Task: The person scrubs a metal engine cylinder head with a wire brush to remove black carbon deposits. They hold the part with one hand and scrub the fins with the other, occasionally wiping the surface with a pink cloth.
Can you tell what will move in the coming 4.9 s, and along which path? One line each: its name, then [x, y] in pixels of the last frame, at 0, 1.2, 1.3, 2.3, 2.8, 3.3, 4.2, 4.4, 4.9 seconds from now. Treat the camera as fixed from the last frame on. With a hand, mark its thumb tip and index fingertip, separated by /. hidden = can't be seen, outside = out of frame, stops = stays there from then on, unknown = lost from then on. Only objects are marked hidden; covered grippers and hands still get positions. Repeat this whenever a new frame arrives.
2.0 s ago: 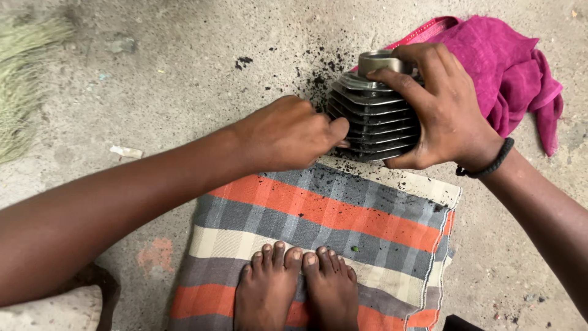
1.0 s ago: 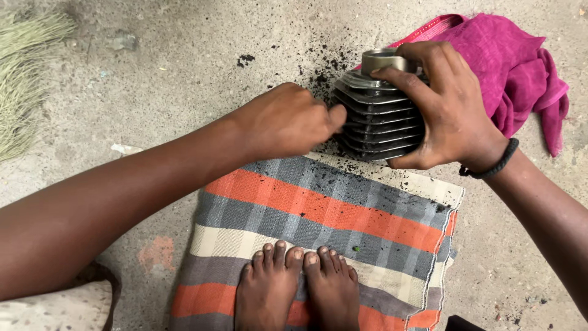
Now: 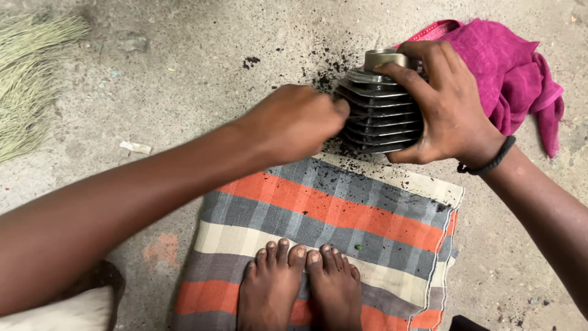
left hand: [307, 126]/[323, 113] [325, 117]/[341, 103] [330, 119]/[340, 104] [322, 114]/[329, 107] [310, 105]/[322, 98] [323, 120]/[329, 112] [317, 111]/[327, 97] [312, 111]/[328, 103] [315, 111]/[325, 111]

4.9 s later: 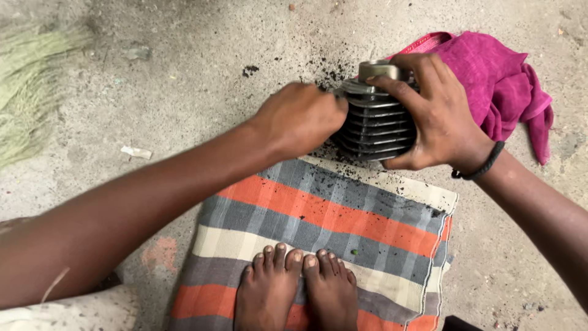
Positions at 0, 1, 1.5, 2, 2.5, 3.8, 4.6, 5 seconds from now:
left hand: [312, 115]/[322, 115] [278, 96]/[296, 95] [318, 111]/[324, 106] [316, 125]/[326, 114] [314, 117]/[323, 108] [300, 111]/[318, 108] [315, 98]/[309, 99] [315, 101]/[314, 103]

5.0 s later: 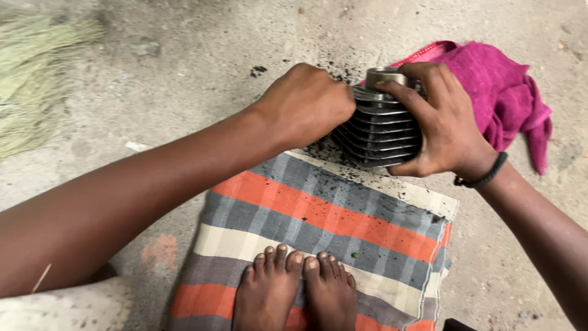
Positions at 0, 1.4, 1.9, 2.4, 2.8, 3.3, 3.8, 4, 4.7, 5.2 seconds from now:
flat metal scraper blade: hidden hidden hidden hidden [322, 42] [279, 106] [281, 95] [301, 71] stops
pink cloth: [496, 92] [496, 92] [496, 92] [496, 92] [496, 92] [496, 92] [491, 99] [538, 77] [465, 26] [486, 87]
left hand: [322, 108]/[321, 109] [340, 109]/[337, 111] [339, 105]/[336, 106] [347, 113]/[347, 109] [327, 51]/[307, 62] [278, 122]/[284, 111] [288, 91]/[280, 110] [318, 92]/[297, 97] [515, 62]/[499, 51] [304, 77]/[299, 69]
right hand: [387, 160]/[387, 83] [385, 160]/[387, 82] [384, 166]/[387, 84] [385, 166]/[389, 84] [396, 166]/[396, 84] [408, 176]/[436, 65] [481, 116]/[481, 120] outside [494, 24]/[499, 8] [527, 72]/outside

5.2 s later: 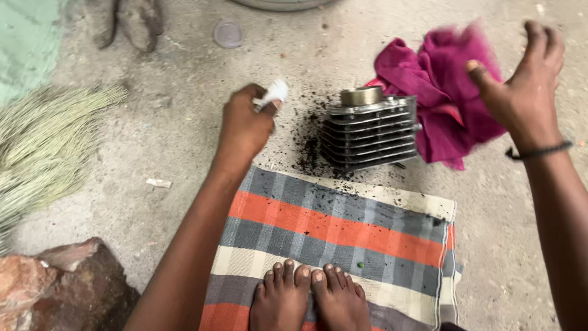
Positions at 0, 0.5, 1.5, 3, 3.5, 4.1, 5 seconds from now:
finned metal engine cylinder: [370, 130] [345, 135] [369, 126] [378, 99] [382, 99] stops
flat metal scraper blade: [272, 97] [276, 114] [249, 110] [359, 86] [350, 78] [384, 84] [377, 84]
pink cloth: [446, 92] [468, 86] stops
left hand: [278, 102]/[274, 97] [288, 112]/[275, 135] [252, 115]/[250, 106] [346, 90]/[362, 90] [330, 79]/[340, 79] [358, 91]/[375, 85] [352, 94]/[366, 90]
right hand: [465, 71]/[520, 24] [348, 185]/[333, 99] [387, 179]/[392, 97] [381, 151]/[412, 51] [385, 149]/[409, 51] [390, 148]/[411, 51] [392, 144]/[407, 51]

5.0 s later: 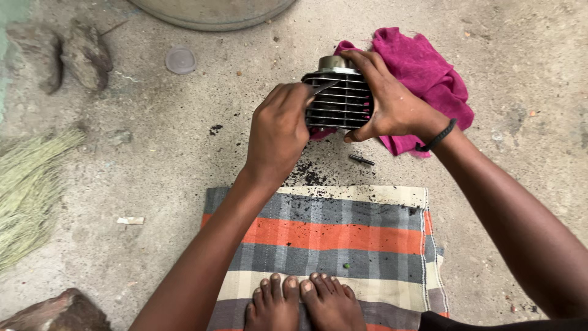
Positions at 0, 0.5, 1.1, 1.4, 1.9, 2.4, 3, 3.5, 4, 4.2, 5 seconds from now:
finned metal engine cylinder: [337, 96] [336, 98] [333, 99] [336, 99] [333, 107] [330, 100] [334, 97] [335, 100] [332, 95] stops
flat metal scraper blade: [322, 88] [320, 91] [289, 100] [315, 100] [253, 70] [295, 108] [327, 108] [320, 116] [310, 114] [325, 111] [305, 114]
left hand: [300, 101]/[312, 95] [294, 103]/[308, 98] [281, 102]/[284, 105] [297, 103]/[310, 99] [243, 71]/[243, 69] [288, 115]/[289, 111] [303, 113]/[319, 109] [298, 120]/[311, 118] [285, 126]/[297, 121] [299, 124]/[309, 119] [279, 121]/[291, 118]
right hand: [350, 142]/[348, 52] [355, 141]/[346, 54] [358, 140]/[347, 56] [359, 139]/[347, 55] [358, 149]/[346, 60] [358, 141]/[346, 57] [360, 139]/[347, 52] [360, 138]/[346, 56] [359, 133]/[344, 51] stops

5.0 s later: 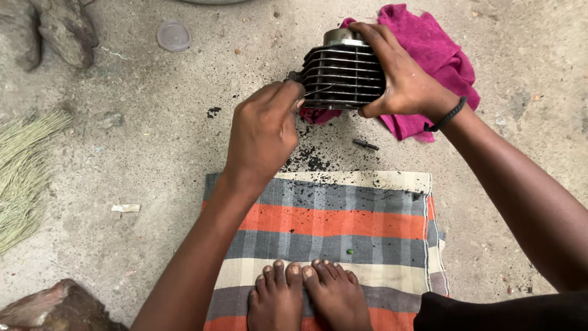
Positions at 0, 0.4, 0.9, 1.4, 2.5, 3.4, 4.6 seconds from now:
finned metal engine cylinder: [342, 73] [340, 72] [342, 74] [338, 78] [341, 82] [343, 84] [346, 88]
flat metal scraper blade: [315, 93] [327, 92] [323, 99] [335, 106] hidden hidden hidden
left hand: [286, 100]/[300, 97] [296, 107]/[314, 100] [284, 121]/[300, 110] [323, 113]/[330, 111] [283, 113]/[300, 114] [271, 118]/[291, 114] [276, 105]/[291, 99]
right hand: [365, 111]/[356, 24] [367, 111]/[354, 23] [365, 114]/[354, 26] [366, 122]/[357, 30] [364, 127]/[357, 36] [367, 124]/[358, 37] [366, 130]/[361, 43]

